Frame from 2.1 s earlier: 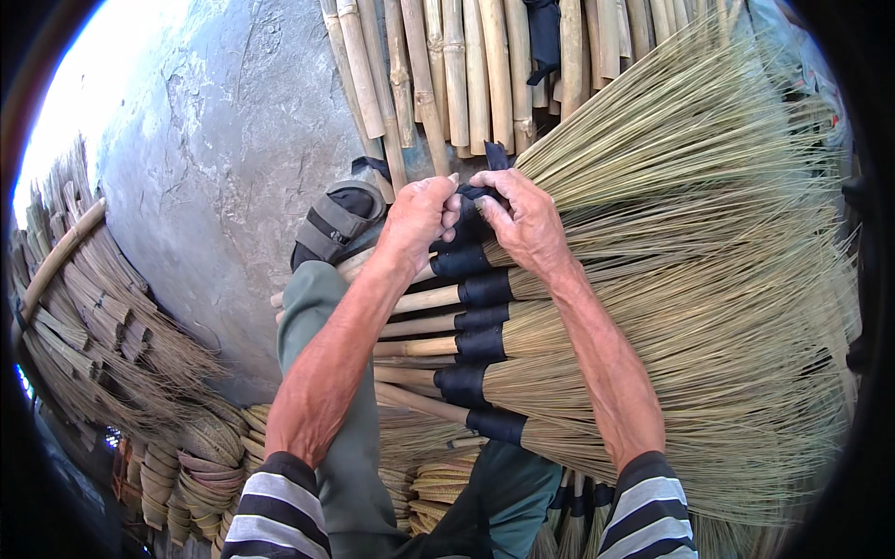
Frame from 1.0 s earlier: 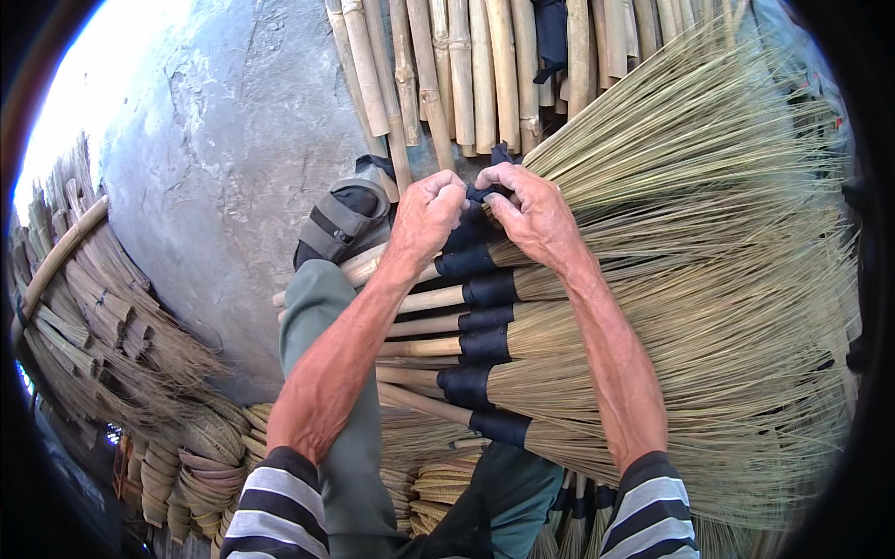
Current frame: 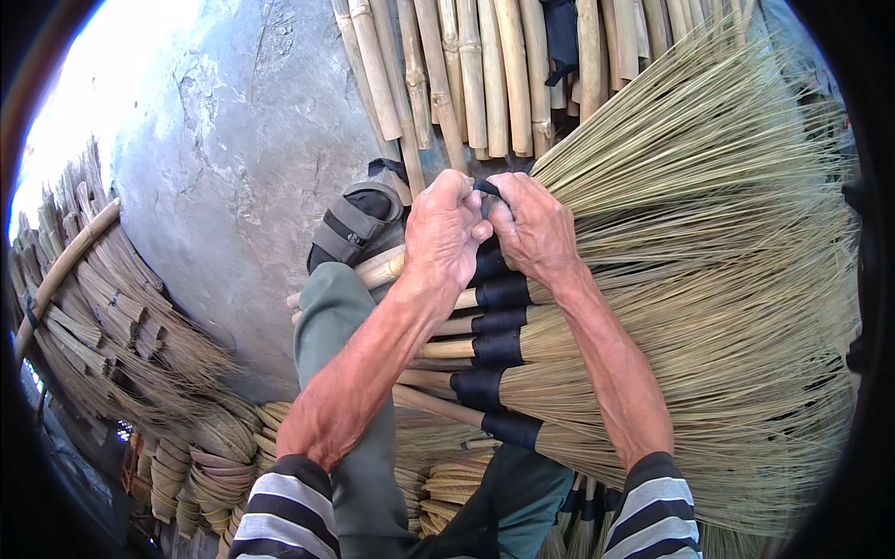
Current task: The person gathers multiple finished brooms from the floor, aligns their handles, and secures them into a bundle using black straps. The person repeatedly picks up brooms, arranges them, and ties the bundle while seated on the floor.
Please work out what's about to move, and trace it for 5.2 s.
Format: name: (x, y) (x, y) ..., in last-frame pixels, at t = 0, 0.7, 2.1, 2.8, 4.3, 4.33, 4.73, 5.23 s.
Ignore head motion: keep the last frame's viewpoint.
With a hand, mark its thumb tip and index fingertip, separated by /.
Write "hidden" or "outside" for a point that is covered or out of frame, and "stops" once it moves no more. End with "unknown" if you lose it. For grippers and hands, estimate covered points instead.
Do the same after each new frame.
bundle of grass brooms: (629, 300) (629, 300) (629, 300) (629, 300) (629, 300) (629, 300) (629, 300) (636, 342)
black tying strap: (485, 191) (514, 167) (516, 184) (517, 212) hidden hidden (553, 416) (579, 410)
left hand: (466, 179)/(466, 182) (497, 163)/(505, 164) (530, 187)/(507, 197) (511, 188)/(493, 229) (616, 255)/(609, 242) (617, 256)/(609, 242) (590, 236)/(583, 227) (526, 205)/(530, 234)
right hand: (495, 206)/(493, 182) (509, 182)/(516, 168) (525, 189)/(516, 182) (503, 213)/(518, 196) (557, 376)/(546, 375) (556, 372)/(546, 372) (569, 413)/(569, 414) (574, 491)/(563, 489)

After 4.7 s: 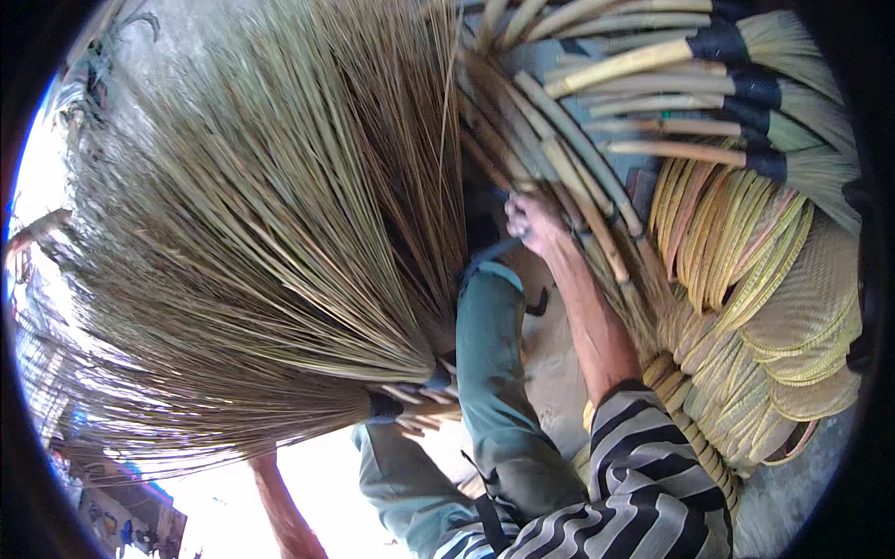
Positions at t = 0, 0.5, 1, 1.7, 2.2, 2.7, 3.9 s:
bundle of grass brooms: (301, 266) (286, 282) (246, 293) (247, 270) (250, 269) (247, 309) (250, 320)
black tying strap: (492, 249) (364, 336) (245, 416) (269, 384) stops
left hand: (240, 421)/(243, 413) (252, 425)/(256, 428) (281, 399)/(286, 396) (296, 369)/(299, 357) (308, 369)/(299, 362) (297, 384)/(302, 374) (301, 390)/(296, 389)
right hand: (511, 197)/(512, 199) (468, 367)/(474, 372) (382, 449)/(404, 443) (288, 369)/(300, 360) (294, 372)/(304, 365) (284, 398)/(298, 389) (285, 392)/(290, 381)

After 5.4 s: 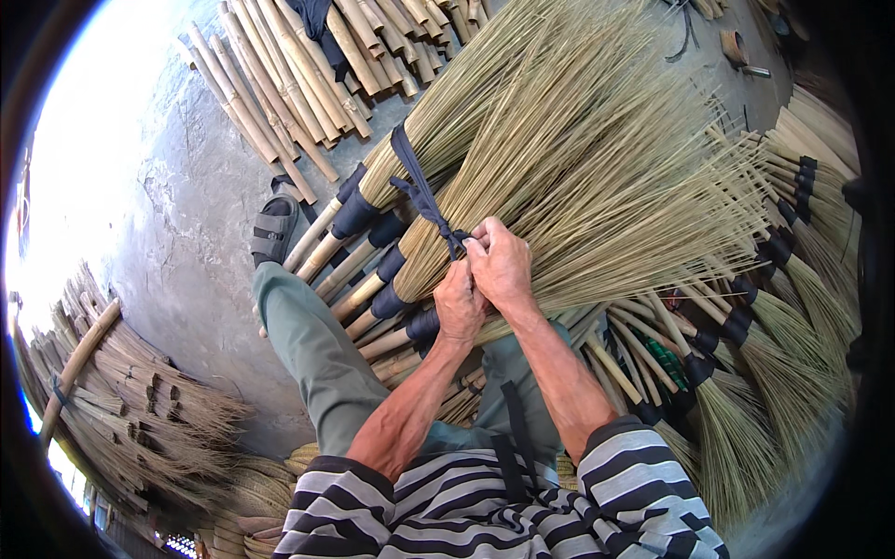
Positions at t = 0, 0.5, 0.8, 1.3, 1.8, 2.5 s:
bundle of grass brooms: (503, 184) (506, 187) (504, 186) (506, 191) (544, 193) (567, 200)
black tying strap: (427, 205) (426, 205) (426, 201) (426, 199) (473, 214) (481, 259)
left hand: (482, 272)/(477, 265) (484, 276)/(474, 262) (486, 270)/(476, 255) (482, 264)/(476, 249) (484, 341)/(471, 301) (509, 317)/(518, 324)
right hand: (468, 240)/(479, 240) (448, 260)/(460, 261) (458, 249)/(469, 246) (473, 243)/(472, 244) (530, 241)/(533, 270) (570, 367)/(555, 380)

